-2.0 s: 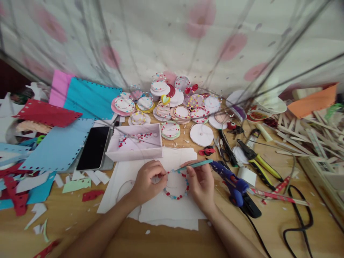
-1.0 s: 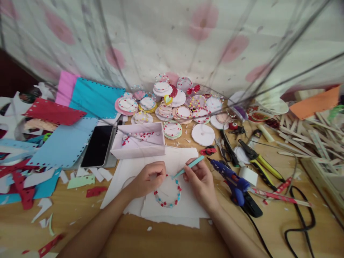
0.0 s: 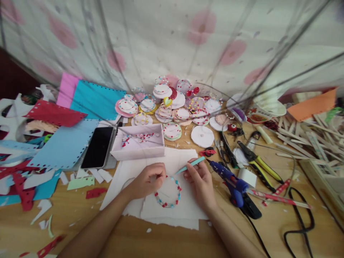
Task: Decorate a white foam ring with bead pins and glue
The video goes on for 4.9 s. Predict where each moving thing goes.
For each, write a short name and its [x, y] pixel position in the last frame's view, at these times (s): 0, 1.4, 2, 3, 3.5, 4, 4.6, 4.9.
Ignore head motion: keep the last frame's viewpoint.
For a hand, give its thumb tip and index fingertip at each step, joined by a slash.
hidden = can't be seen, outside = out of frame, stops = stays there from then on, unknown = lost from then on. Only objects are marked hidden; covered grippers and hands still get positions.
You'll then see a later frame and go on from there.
teal tweezers: [189, 166] [187, 168] [188, 168] [188, 168] [196, 166] [201, 178] [194, 188] [201, 179]
left hand: [163, 178]/[158, 184] [162, 178]/[158, 184] [162, 179]/[158, 184] [163, 179]/[159, 184] [167, 175]/[163, 184] [173, 178]/[176, 174] [162, 177]/[169, 177] [136, 167]/[140, 170]
right hand: [189, 164]/[189, 164] [185, 166]/[186, 165] [186, 168]/[187, 167] [186, 170]/[186, 169] [193, 169]/[197, 166] [200, 178]/[204, 177] [189, 191]/[196, 190] [199, 179]/[202, 179]

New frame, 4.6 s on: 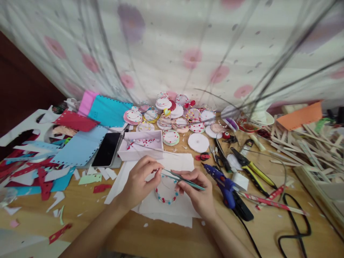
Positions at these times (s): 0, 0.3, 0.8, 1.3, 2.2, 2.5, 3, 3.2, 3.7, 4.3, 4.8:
teal tweezers: [184, 180] [191, 174] [190, 169] [177, 144] [152, 136] [151, 137] [161, 140] [168, 140] [183, 149] [194, 172] [189, 171]
small red bead pin: hidden hidden hidden hidden hidden hidden [147, 143] [153, 144] [163, 148] [174, 161] [170, 164]
left hand: [158, 170]/[163, 170] [138, 162]/[141, 163] [114, 171]/[114, 172] [136, 161]/[139, 160] [136, 161]/[138, 160] [136, 160]/[139, 160] [136, 160]/[139, 158] [135, 159]/[138, 158] [137, 157]/[139, 153] [166, 200]/[170, 172] [166, 166]/[168, 165]
right hand: [180, 182]/[186, 181] [189, 173]/[192, 174] [189, 168]/[192, 169] [168, 147]/[171, 145] [150, 136]/[149, 137] [149, 138]/[148, 138] [156, 139]/[159, 141] [163, 140]/[166, 141] [177, 148]/[181, 149] [192, 171]/[193, 170] [186, 171]/[186, 171]

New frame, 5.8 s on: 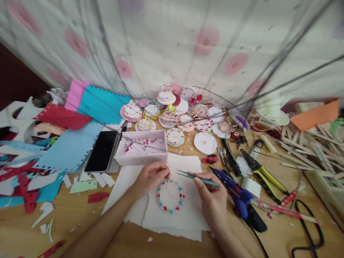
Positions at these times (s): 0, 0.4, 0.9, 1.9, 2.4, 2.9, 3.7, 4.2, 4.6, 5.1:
teal tweezers: [197, 178] [195, 179] [194, 179] [200, 181] [207, 189] [183, 240] [152, 209] [161, 183] stops
blue hot glue gun: [235, 193] [235, 193] [235, 193] [235, 193] [235, 193] [235, 193] [257, 195] [213, 170] [205, 169] [206, 170]
small red bead pin: [169, 174] [170, 174] [173, 175] [176, 175] [181, 175] [169, 195] [156, 176] [175, 167] [175, 168] [176, 171]
left hand: [169, 171]/[168, 177] [169, 170]/[168, 177] [171, 174]/[171, 179] [151, 152]/[152, 149] [137, 149]/[150, 142] [187, 218]/[196, 236] [159, 192]/[156, 214] [171, 176]/[160, 187] [171, 178]/[160, 189] [171, 180]/[159, 190]
right hand: [195, 178]/[197, 177] [192, 179]/[193, 178] [192, 177]/[194, 178] [199, 181]/[200, 181] [203, 187]/[205, 189] [192, 253]/[182, 250] [249, 203]/[255, 196] [205, 173]/[211, 174] [202, 175]/[206, 172] [205, 177]/[208, 175]

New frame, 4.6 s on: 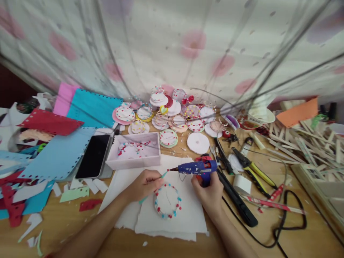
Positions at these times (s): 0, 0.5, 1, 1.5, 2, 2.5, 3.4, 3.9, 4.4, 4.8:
teal tweezers: [154, 186] [154, 188] [154, 188] [154, 188] [154, 190] [160, 198] [206, 177] [193, 175] [191, 177] [190, 177]
blue hot glue gun: [198, 169] [199, 170] [199, 170] [210, 169] [223, 185] [225, 188] stops
small red bead pin: [168, 170] [169, 172] [169, 172] [168, 172] [167, 169] [164, 163] [180, 167] [172, 180] [171, 183] [171, 183]
left hand: [164, 180]/[153, 192] [164, 182]/[153, 193] [164, 182]/[152, 193] [164, 183]/[153, 194] [165, 182]/[157, 195] [166, 178]/[171, 195] [162, 175]/[157, 187] [160, 184]/[160, 190] stops
right hand: [195, 175]/[199, 172] [198, 177]/[201, 175] [198, 177]/[200, 174] [204, 174]/[215, 170] [217, 191]/[227, 197] [223, 219]/[236, 225] [201, 174]/[206, 176] [191, 172]/[193, 171] [187, 174]/[191, 174] [185, 175]/[189, 175]

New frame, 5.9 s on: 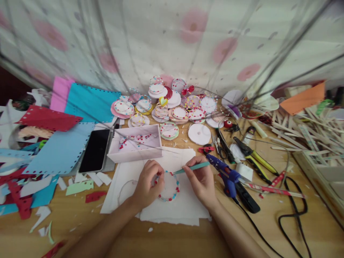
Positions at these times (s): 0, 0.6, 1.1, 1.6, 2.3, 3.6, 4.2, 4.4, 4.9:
teal tweezers: [192, 168] [194, 175] [192, 178] [193, 178] [192, 175] [200, 175] [201, 172] [181, 185] [174, 185]
left hand: [161, 174]/[162, 179] [161, 173]/[161, 180] [161, 174]/[162, 180] [162, 174]/[162, 180] [164, 178]/[167, 176] [172, 175]/[174, 177] [164, 165]/[167, 166] [166, 166]/[167, 166] [155, 158]/[157, 159]
right hand: [186, 167]/[190, 166] [188, 174]/[191, 175] [184, 179]/[187, 179] [186, 178]/[189, 178] [190, 177]/[195, 177] [198, 176]/[204, 175] [202, 170]/[202, 170] [178, 187]/[180, 183] [170, 190]/[171, 188]

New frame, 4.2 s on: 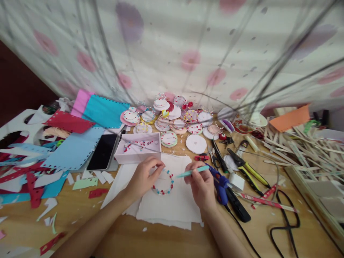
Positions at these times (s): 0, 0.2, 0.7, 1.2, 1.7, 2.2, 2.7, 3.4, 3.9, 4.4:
teal tweezers: [192, 172] [175, 183] [169, 184] [176, 181] [186, 160] [137, 143] [142, 147] [182, 162] [189, 170] [189, 171]
left hand: [162, 166]/[164, 167] [164, 167]/[165, 168] [155, 160]/[156, 161] [111, 156]/[114, 168] [143, 161]/[148, 159] [141, 164]/[146, 162] [142, 164]/[147, 162] [143, 161]/[148, 156] [161, 195]/[163, 182] [155, 184]/[162, 183]
right hand: [193, 170]/[194, 171] [172, 184]/[175, 181] [166, 188]/[167, 187] [173, 183]/[172, 182] [180, 162]/[183, 159] [138, 146]/[136, 145] [145, 150]/[141, 150] [177, 163]/[185, 167] [187, 171]/[196, 176] [187, 172]/[194, 177]

